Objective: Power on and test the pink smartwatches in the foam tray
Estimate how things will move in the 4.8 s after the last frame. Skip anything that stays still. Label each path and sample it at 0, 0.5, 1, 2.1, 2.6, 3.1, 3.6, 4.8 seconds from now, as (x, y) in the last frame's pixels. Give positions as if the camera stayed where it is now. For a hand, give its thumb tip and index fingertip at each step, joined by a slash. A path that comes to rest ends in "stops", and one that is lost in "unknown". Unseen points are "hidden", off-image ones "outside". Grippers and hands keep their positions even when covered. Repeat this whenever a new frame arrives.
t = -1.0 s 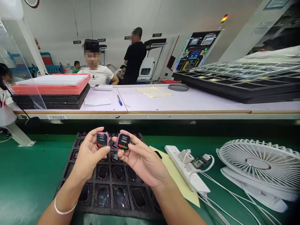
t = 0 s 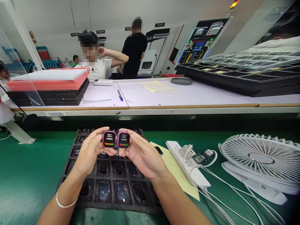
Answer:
pink smartwatch: (109, 139) (111, 140) (109, 139) (110, 139) (113, 140) (114, 142) (112, 140) outside
pink smartwatch: (124, 140) (124, 140) (123, 140) (123, 140) (125, 140) (127, 142) (125, 140) outside
left hand: (104, 133)/(109, 129) (111, 141)/(110, 130) (115, 147)/(109, 129) (114, 147)/(109, 129) (116, 147)/(112, 130) (112, 143)/(114, 132) (109, 143)/(112, 130) (129, 10)/outside
right hand: (130, 133)/(120, 131) (130, 134)/(120, 131) (131, 135)/(119, 131) (124, 149)/(119, 130) (124, 145)/(121, 129) (123, 144)/(121, 132) (125, 140)/(121, 131) outside

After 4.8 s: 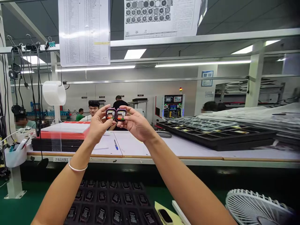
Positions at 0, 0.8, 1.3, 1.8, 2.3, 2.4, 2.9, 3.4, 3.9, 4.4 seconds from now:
pink smartwatch: (111, 114) (106, 152) (106, 182) (108, 180) (108, 183) (108, 184) (108, 186) (108, 185) (108, 188) (75, 205)
pink smartwatch: (121, 115) (119, 154) (115, 183) (116, 180) (117, 185) (117, 187) (117, 188) (116, 187) (117, 190) (94, 215)
left hand: (115, 120)/(110, 105) (112, 158)/(107, 142) (110, 190)/(107, 178) (110, 186)/(108, 177) (108, 189)/(107, 182) (108, 188)/(107, 183) (106, 188)/(107, 185) (110, 195)/(107, 184) (110, 192)/(109, 187) (77, 221)/(78, 203)
right hand: (123, 117)/(121, 108) (121, 160)/(118, 145) (117, 189)/(114, 180) (117, 186)/(116, 179) (119, 190)/(118, 185) (118, 190)/(117, 187) (119, 189)/(118, 188) (118, 200)/(117, 188) (116, 194)/(116, 191) outside/(92, 215)

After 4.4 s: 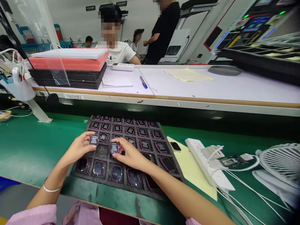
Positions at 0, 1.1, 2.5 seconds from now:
pink smartwatch: (94, 140) (91, 151) (91, 151)
pink smartwatch: (114, 148) hidden (107, 153)
pink smartwatch: hidden (130, 157) (165, 191)
left hand: (97, 146)/(96, 134) (120, 154)/(120, 153) unknown
right hand: (113, 155)/(110, 142) (132, 158)/(132, 159) (178, 221)/(152, 179)

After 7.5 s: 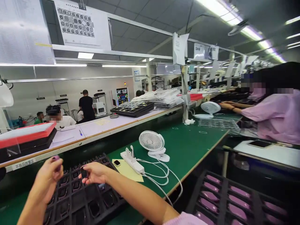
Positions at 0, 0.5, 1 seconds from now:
pink smartwatch: (56, 160) (66, 162) (70, 162)
pink smartwatch: (84, 173) (76, 160) (77, 159)
left hand: (64, 158)/(57, 164) (71, 161)/(68, 157) (74, 163)/(69, 158)
right hand: (76, 164)/(80, 169) (77, 159)/(74, 157) (78, 158)/(74, 156)

